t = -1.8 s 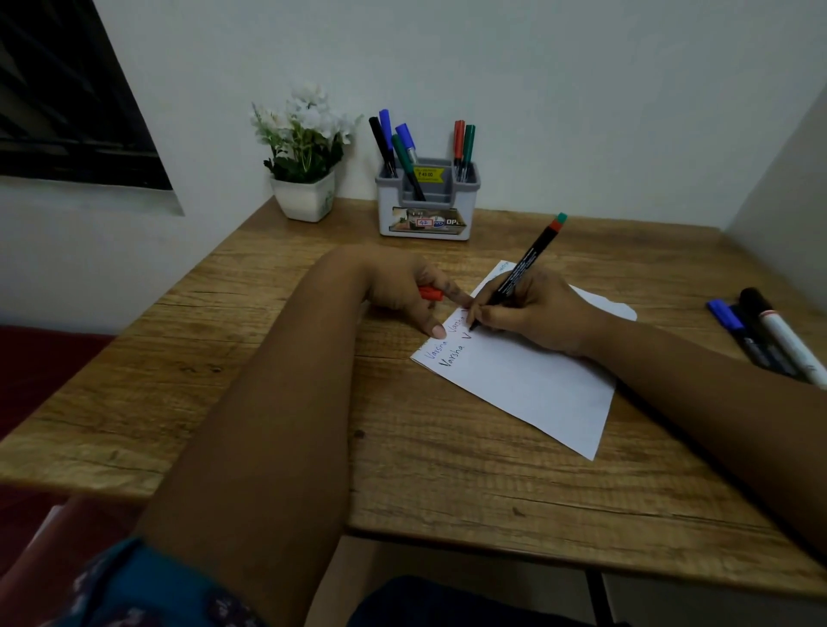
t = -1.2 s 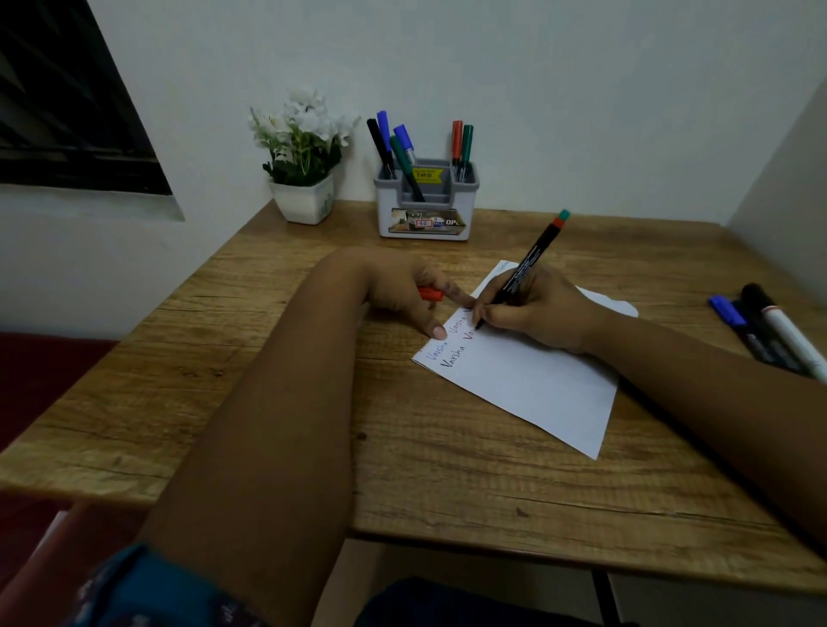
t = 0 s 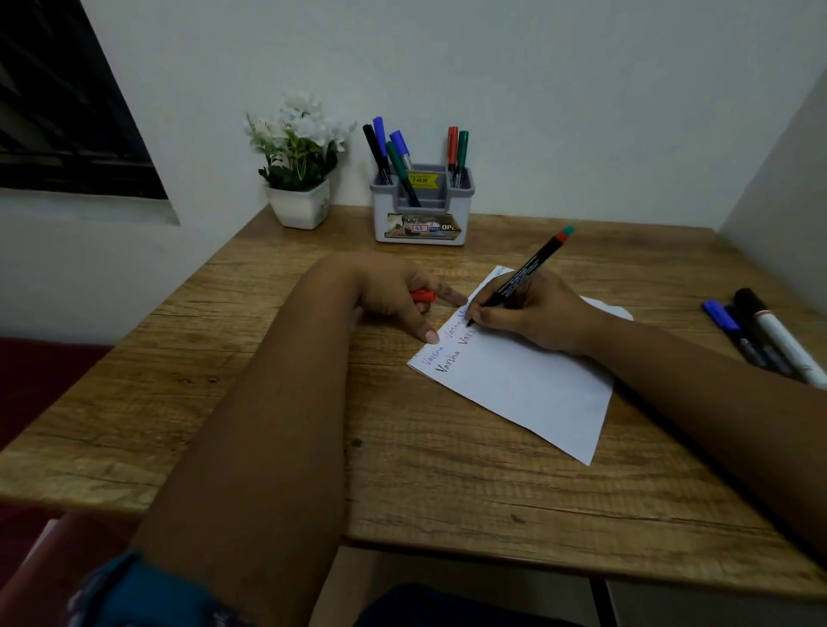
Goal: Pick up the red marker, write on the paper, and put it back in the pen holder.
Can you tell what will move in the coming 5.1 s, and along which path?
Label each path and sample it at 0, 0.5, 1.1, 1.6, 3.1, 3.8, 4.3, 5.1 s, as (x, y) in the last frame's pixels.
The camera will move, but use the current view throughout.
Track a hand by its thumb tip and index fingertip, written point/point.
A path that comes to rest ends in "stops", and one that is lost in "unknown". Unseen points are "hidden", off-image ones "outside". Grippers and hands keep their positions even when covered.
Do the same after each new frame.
red marker: (523, 274) (542, 244) (531, 268) (530, 270) (544, 238) (532, 246) (526, 241) (522, 248)
red marker cap: (423, 296) (422, 296) (423, 296) (422, 296) (463, 225) (464, 241) (458, 232) (456, 237)
left hand: (438, 337)/(469, 296) (438, 336)/(470, 295) (437, 337)/(469, 296) (436, 337)/(468, 296) (461, 216)/(468, 228) (498, 257)/(488, 242) (502, 237)/(494, 237) (498, 239)/(489, 240)
right hand: (473, 313)/(467, 312) (500, 285)/(489, 277) (487, 305)/(486, 310) (486, 308)/(482, 311) (528, 231)/(524, 232) (510, 238)/(508, 237) (521, 240)/(513, 229) (514, 248)/(503, 237)

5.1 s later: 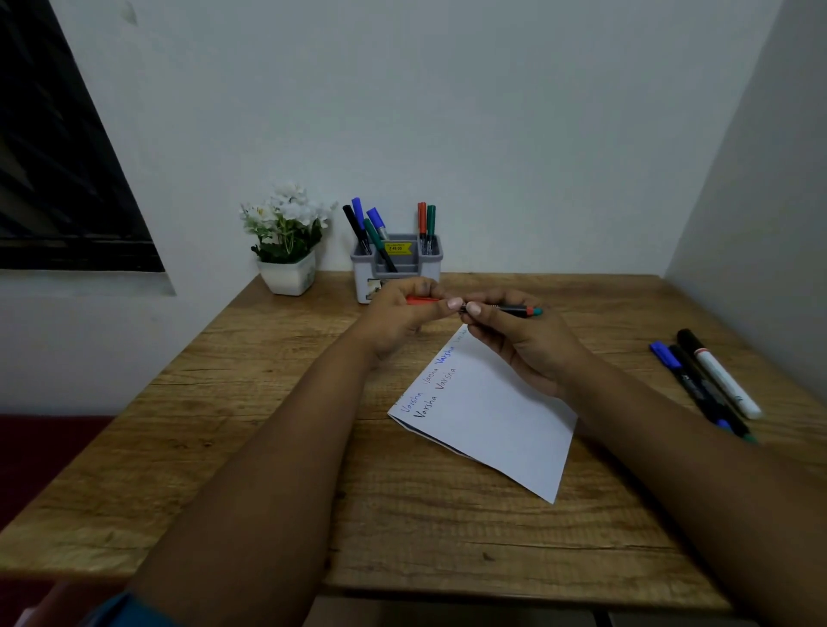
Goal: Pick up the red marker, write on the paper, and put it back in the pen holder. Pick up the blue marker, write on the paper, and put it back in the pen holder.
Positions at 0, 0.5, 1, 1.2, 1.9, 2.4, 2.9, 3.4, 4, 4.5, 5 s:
red marker: (481, 308) (467, 299) (445, 301) (435, 303) (406, 223) (404, 200) (393, 221) (385, 222) (391, 220) (383, 223) (383, 223)
red marker cap: (424, 301) (413, 295) (426, 262) (422, 258) (421, 190) (411, 173) (390, 211) (381, 215) (388, 213) (379, 216) (379, 216)
left hand: (460, 301)/(453, 303) (450, 295)/(438, 298) (445, 289)/(436, 271) (438, 285)/(438, 275) (372, 263)/(367, 250) (365, 274)/(353, 265) (379, 283)/(363, 265) (382, 284)/(365, 266) (383, 285)/(365, 267) (386, 284)/(369, 266) (464, 318)/(476, 290)
right hand: (473, 309)/(465, 299) (482, 293)/(492, 284) (451, 331)/(448, 274) (442, 329)/(446, 256) (410, 206)/(431, 160) (409, 181)/(417, 164) (402, 205)/(393, 201) (386, 227)/(386, 207) (389, 207)/(387, 200) (412, 218)/(395, 184) (656, 314)/(637, 310)

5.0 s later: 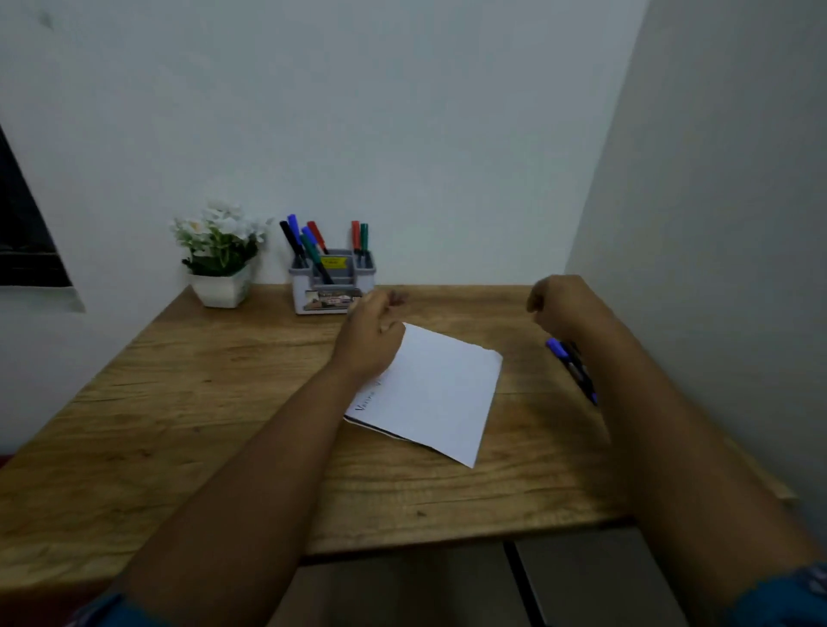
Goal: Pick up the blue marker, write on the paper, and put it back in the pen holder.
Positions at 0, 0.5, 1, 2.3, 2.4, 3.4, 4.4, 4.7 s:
blue marker: (572, 370) (549, 357) hidden (428, 323) (431, 330) (435, 318) (426, 334) (426, 333)
blue marker cap: (557, 349) (539, 349) hidden (350, 354) stops
left hand: (397, 322)/(406, 298) (407, 323)/(410, 309) (419, 325)/(419, 328) (377, 388)/(391, 356) (378, 388)/(397, 352) (376, 390)/(396, 355) stops
right hand: (547, 315)/(534, 312) (561, 366)/(560, 358) (443, 339)/(416, 326) (399, 355)/(391, 353) (399, 358)/(391, 356) (400, 344)/(396, 347) (399, 369)/(394, 372) (401, 367)/(395, 370)

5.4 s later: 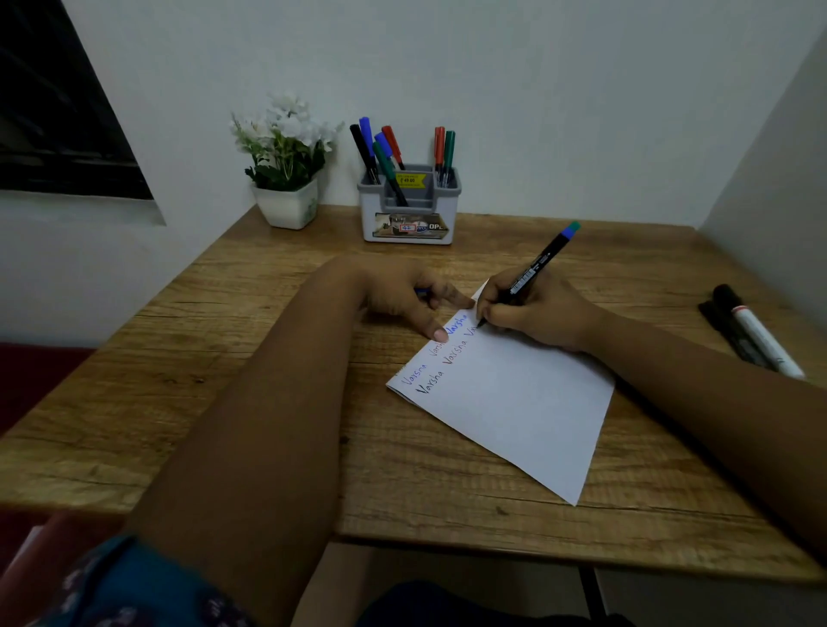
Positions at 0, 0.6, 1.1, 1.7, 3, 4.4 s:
blue marker: (530, 274) (535, 269) (539, 275) (543, 266) (545, 253) (540, 259)
right hand: (483, 313)/(478, 316) (488, 301)/(489, 307) (492, 307)/(495, 313) (490, 295)/(486, 297) (494, 281)/(494, 287) (494, 295)/(493, 299)

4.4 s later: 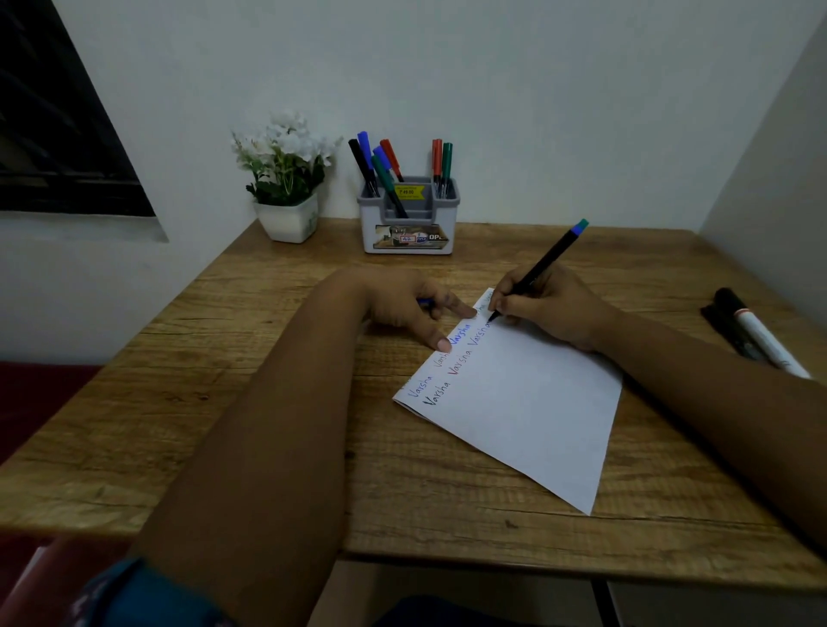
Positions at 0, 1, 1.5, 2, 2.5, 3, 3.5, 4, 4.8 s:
blue marker: (540, 268) (586, 214) (533, 222) (545, 214) (521, 227) (496, 232) (450, 249) (430, 231) (402, 182)
blue marker cap: (425, 303) (426, 235) (421, 226) (428, 208) (444, 218) (429, 217) (404, 225) (411, 184) (395, 170)
left hand: (453, 346)/(476, 310) (440, 237)/(429, 201) (427, 218)/(430, 210) (417, 196)/(434, 204) (446, 202)/(444, 215) (467, 204)/(448, 222) (428, 228)/(418, 217) (415, 205)/(370, 176) (384, 226)/(346, 204)
right hand: (496, 304)/(495, 308) (546, 207)/(557, 211) (526, 215)/(525, 213) (538, 210)/(540, 211) (514, 222)/(513, 228) (490, 228)/(488, 237) (476, 239)/(466, 247) (437, 250)/(414, 150) (424, 194)/(381, 136)

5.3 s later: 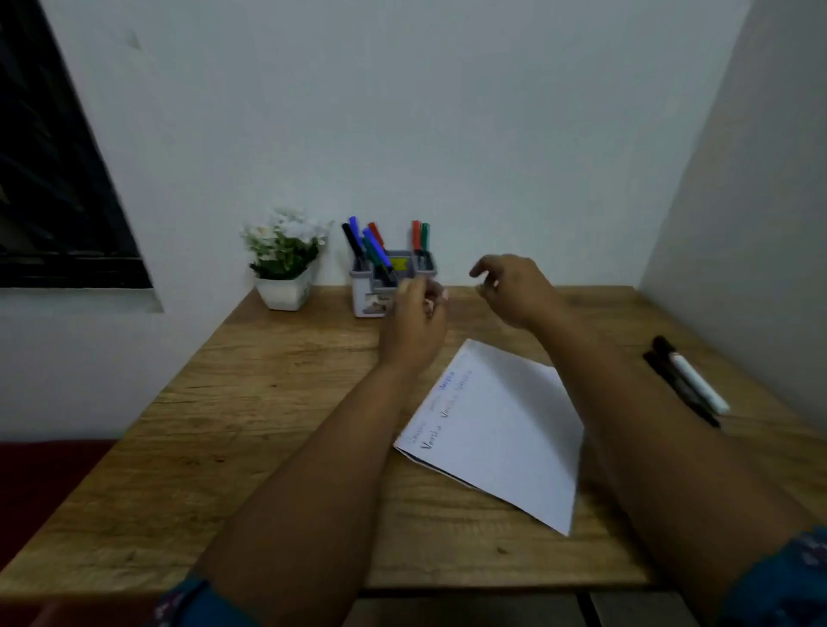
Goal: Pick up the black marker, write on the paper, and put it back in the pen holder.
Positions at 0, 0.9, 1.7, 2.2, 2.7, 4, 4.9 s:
black marker with green end: (680, 389) (480, 320) (520, 299) (511, 324) (508, 330) (514, 325) (514, 323)
black marker cap: (656, 363) (456, 313) (423, 336) (432, 355) stops
left hand: (444, 292)/(439, 293) (476, 315)/(471, 323) (444, 339)/(445, 331) (466, 381)/(464, 352) stops
right hand: (490, 283)/(477, 270) (484, 323)/(480, 321) (499, 325)/(489, 329) (481, 358)/(477, 357) (475, 361)/(472, 359) (480, 356)/(478, 356) (479, 352)/(478, 355)

